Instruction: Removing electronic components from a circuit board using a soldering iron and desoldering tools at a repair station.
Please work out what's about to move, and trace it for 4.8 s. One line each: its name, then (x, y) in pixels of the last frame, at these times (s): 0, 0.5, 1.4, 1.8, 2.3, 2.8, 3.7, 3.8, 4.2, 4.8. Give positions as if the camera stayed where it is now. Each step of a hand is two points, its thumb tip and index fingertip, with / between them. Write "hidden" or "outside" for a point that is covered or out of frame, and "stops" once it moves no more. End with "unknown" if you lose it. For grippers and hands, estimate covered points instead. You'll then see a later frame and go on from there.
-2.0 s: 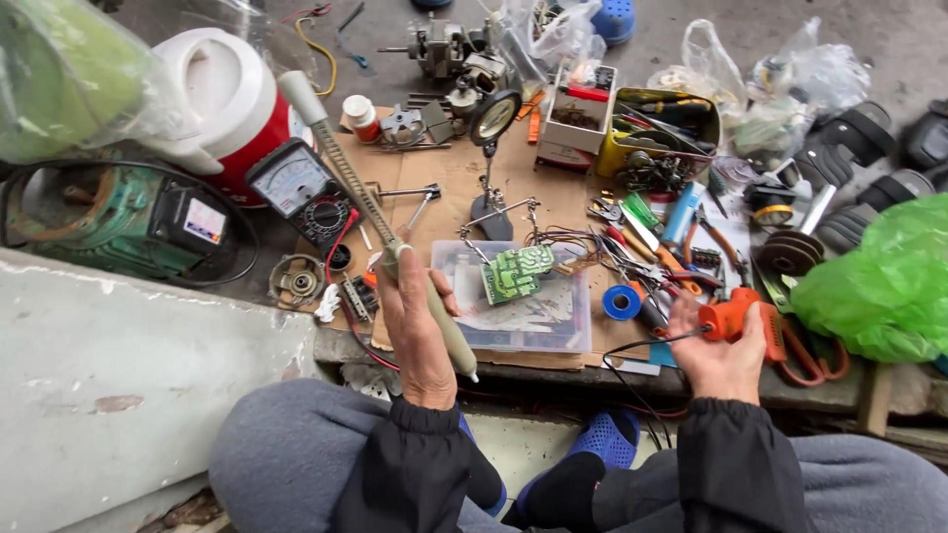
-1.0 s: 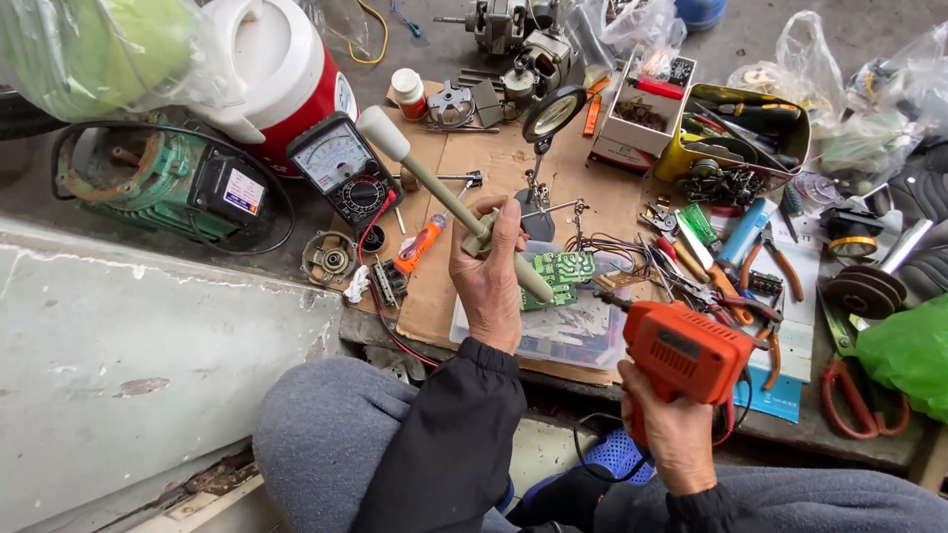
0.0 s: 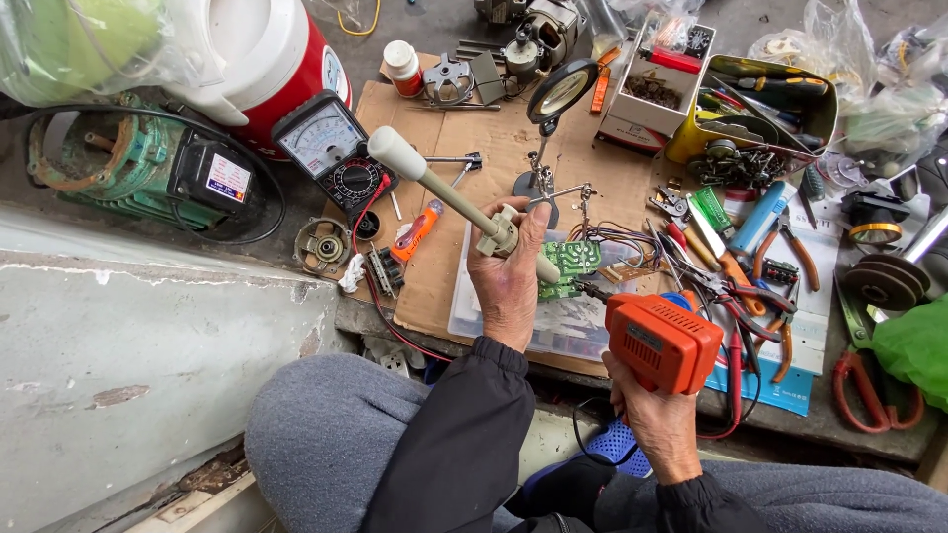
grey-green desoldering pump: (477, 216) (470, 216) (460, 217) (463, 217) (462, 221) (461, 222) (466, 223) (466, 224) (464, 223) (500, 215)
left hand: (545, 215)/(529, 210) (520, 212)/(524, 214) (513, 208)/(507, 203) (515, 208)/(506, 204) (513, 210)/(507, 206) (506, 208)/(504, 209) (516, 211)/(510, 207) (516, 210)/(510, 208) (514, 210)/(510, 206) (557, 216)/(548, 212)
right hand: (612, 362)/(623, 349) (614, 362)/(624, 349) (615, 363)/(619, 355) (613, 362)/(617, 360) (608, 371)/(634, 329) (614, 367)/(619, 356) (615, 364)/(616, 368) stops

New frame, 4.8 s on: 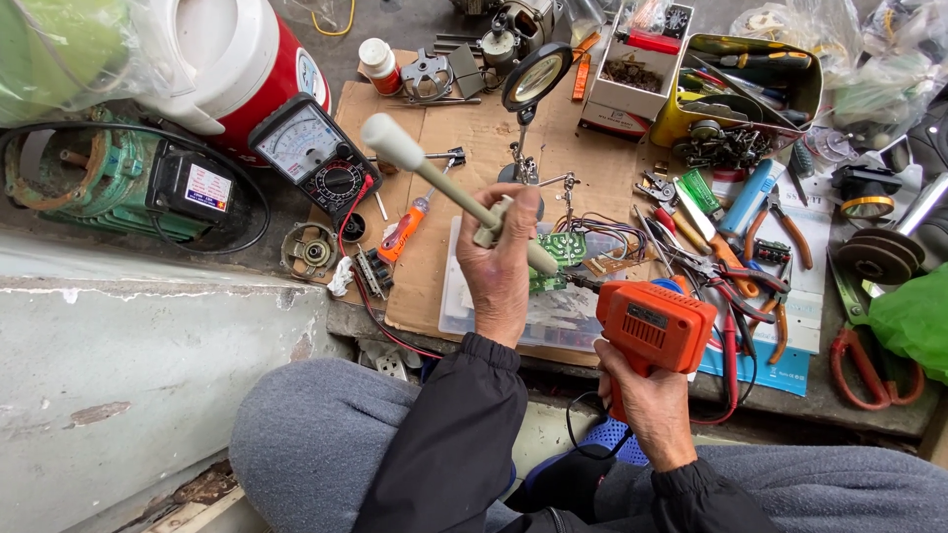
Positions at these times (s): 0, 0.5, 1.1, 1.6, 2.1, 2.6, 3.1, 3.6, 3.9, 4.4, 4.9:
grey-green desoldering pump: (474, 207) (496, 203) (420, 196) (401, 228) (396, 217) (404, 235) (428, 231) (490, 195) (588, 245) (580, 341) (591, 365)
orange soldering gun: (653, 329) (650, 328) (702, 340) (694, 347) (690, 317) (762, 79) (712, 59) (765, 54) (900, 110) (787, 275) (757, 285)
left hand: (530, 205)/(523, 202) (563, 206)/(543, 203) (487, 189)/(465, 186) (450, 236)/(421, 210) (440, 220)/(405, 199) (439, 222)/(427, 206) (468, 227)/(454, 223) (521, 223)/(492, 191) (552, 263)/(565, 235) (543, 306)/(547, 318) (566, 354)/(565, 351)
right hand: (602, 349)/(604, 352) (602, 348)/(604, 351) (640, 353)/(639, 340) (633, 362)/(635, 349) (632, 333)/(640, 326) (705, 118)/(708, 117) (670, 102)/(670, 116) (710, 94)/(716, 90) (815, 132)/(806, 118) (711, 298)/(708, 298) (681, 296)/(683, 292)

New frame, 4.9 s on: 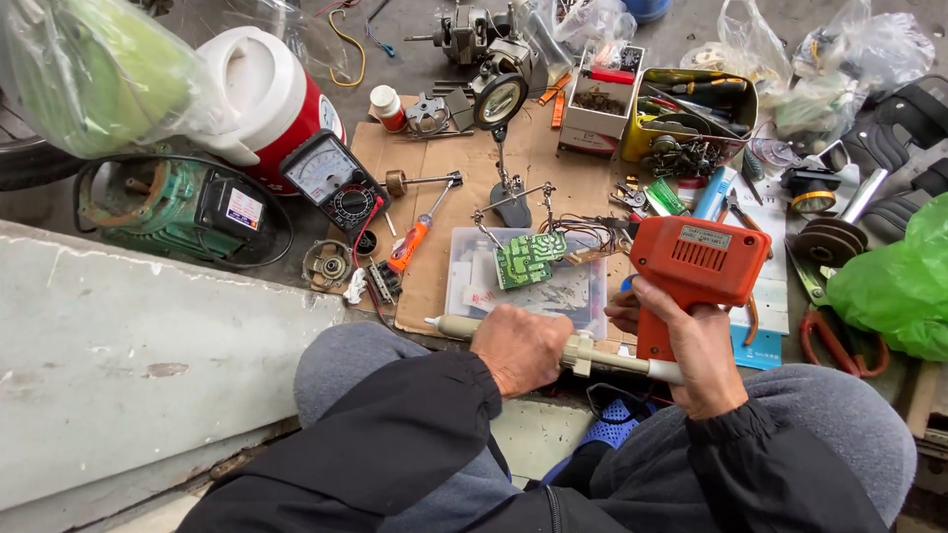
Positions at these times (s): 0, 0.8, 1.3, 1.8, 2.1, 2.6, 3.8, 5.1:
grey-green desoldering pump: (570, 351) (577, 325) (392, 185) (422, 209) (430, 214) (434, 217) (436, 224) (436, 225)
orange soldering gun: (696, 266) (768, 258) (641, 345) (636, 337) (629, 332) (628, 330) (620, 329) (619, 328)
left hand: (551, 347)/(550, 344) (555, 317)/(560, 315) (425, 193)/(432, 188) (463, 198)/(460, 194) (476, 200)/(470, 203) (479, 202)/(475, 208) (478, 206)/(474, 210) (474, 208)/(469, 212)
right hand: (634, 279)/(641, 281) (696, 267)/(719, 244) (598, 364)/(611, 339) (591, 354)/(601, 340) (586, 347)/(594, 339) (584, 348)/(593, 335) (582, 347)/(589, 342) (581, 346)/(584, 346)

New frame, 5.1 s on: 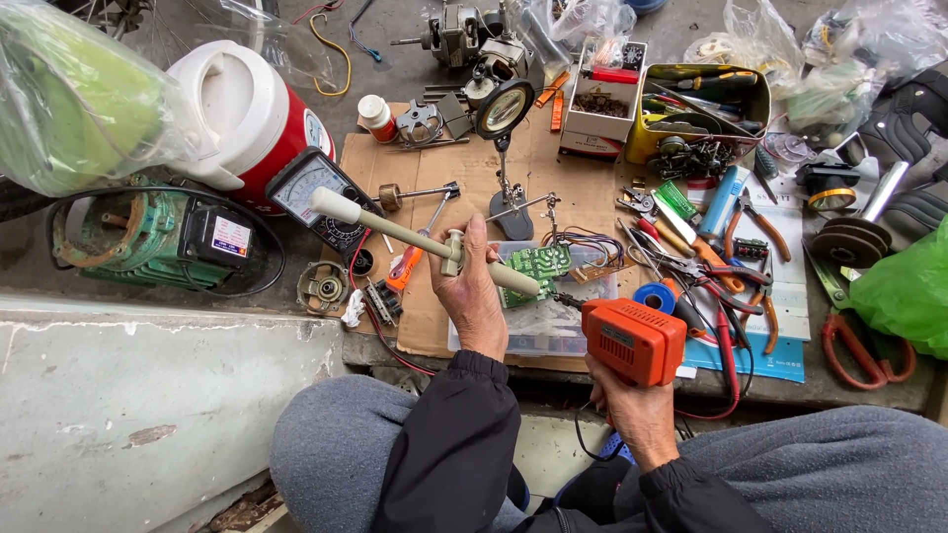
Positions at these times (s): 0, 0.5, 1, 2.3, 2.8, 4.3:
grey-green desoldering pump: (436, 247) (435, 248) (438, 247) (467, 209) (401, 233) (410, 278)
orange soldering gun: (633, 342) (632, 344) (633, 344) (632, 340) (668, 352) (718, 315)
left hand: (475, 227)/(470, 230) (476, 225)/(471, 227) (479, 224)/(474, 227) (519, 206)/(508, 218) (441, 222)/(429, 226) (532, 298)/(525, 253)
right hand: (593, 363)/(596, 362) (592, 364)/(597, 358) (591, 364)/(596, 356) (592, 361)/(596, 353) (618, 367)/(620, 355) (576, 296)/(573, 289)

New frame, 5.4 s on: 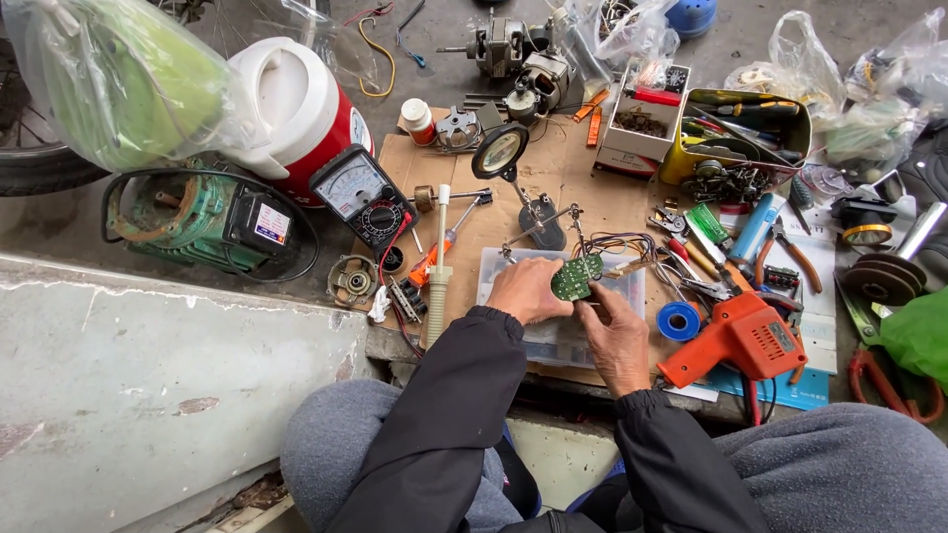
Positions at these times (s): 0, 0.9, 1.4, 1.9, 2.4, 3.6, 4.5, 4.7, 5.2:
green circuit board: (576, 277) (578, 275) (578, 277) (569, 299) stops
small black electronic component: hidden hidden (616, 295) (627, 367) (605, 393) (593, 378) (597, 384) stops
left hand: (575, 309)/(561, 266) (580, 311)/(561, 269) (576, 309)/(563, 262) (599, 375)/(599, 342) (604, 421)/(599, 386) (592, 410)/(588, 363) (593, 410)/(590, 375) (594, 409)/(594, 376) (613, 415)/(598, 375)
right hand: (576, 305)/(587, 285) (579, 302)/(588, 289) (613, 310)/(620, 288) (622, 395)/(626, 356) (603, 423)/(613, 387) (612, 404)/(607, 373) (612, 408)/(607, 372) (605, 412)/(605, 372) (623, 400)/(604, 378)

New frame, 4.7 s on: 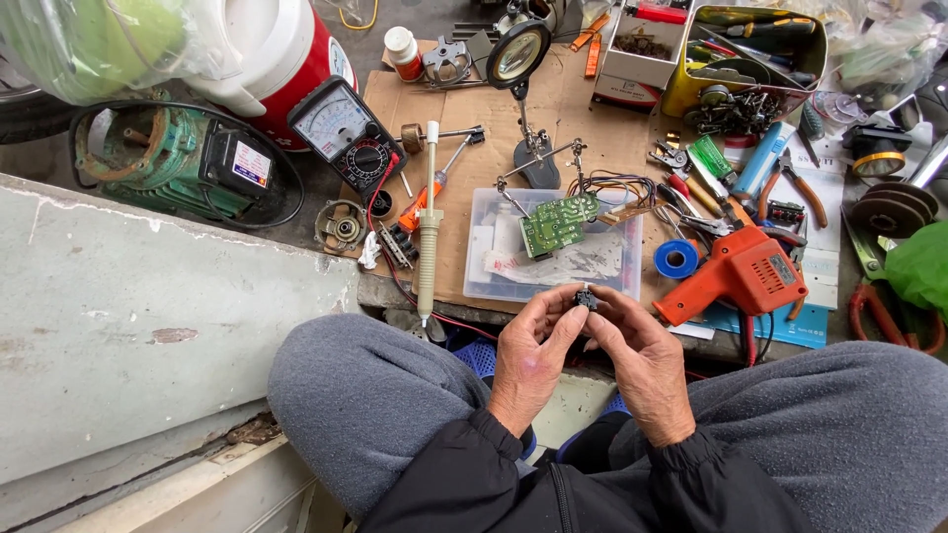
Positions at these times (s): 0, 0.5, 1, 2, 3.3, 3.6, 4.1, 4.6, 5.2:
small black electronic component: (587, 299) (591, 301) (591, 306) (591, 308) (590, 309) (590, 310) (590, 318) (595, 326) (605, 327)
left hand: (582, 319)/(582, 290) (599, 322)/(585, 286) (595, 321)/(587, 292) (596, 324)/(585, 292) (594, 325)/(585, 292) (598, 326)/(585, 287) (597, 332)/(593, 289) (603, 342)/(599, 288) (609, 339)/(606, 294)
right hand: (593, 325)/(594, 289) (612, 317)/(594, 299) (622, 309)/(600, 294) (610, 311)/(601, 297) (607, 315)/(598, 301) (609, 318)/(594, 301) (609, 316)/(585, 300) (609, 317)/(594, 309) (606, 310)/(594, 313)

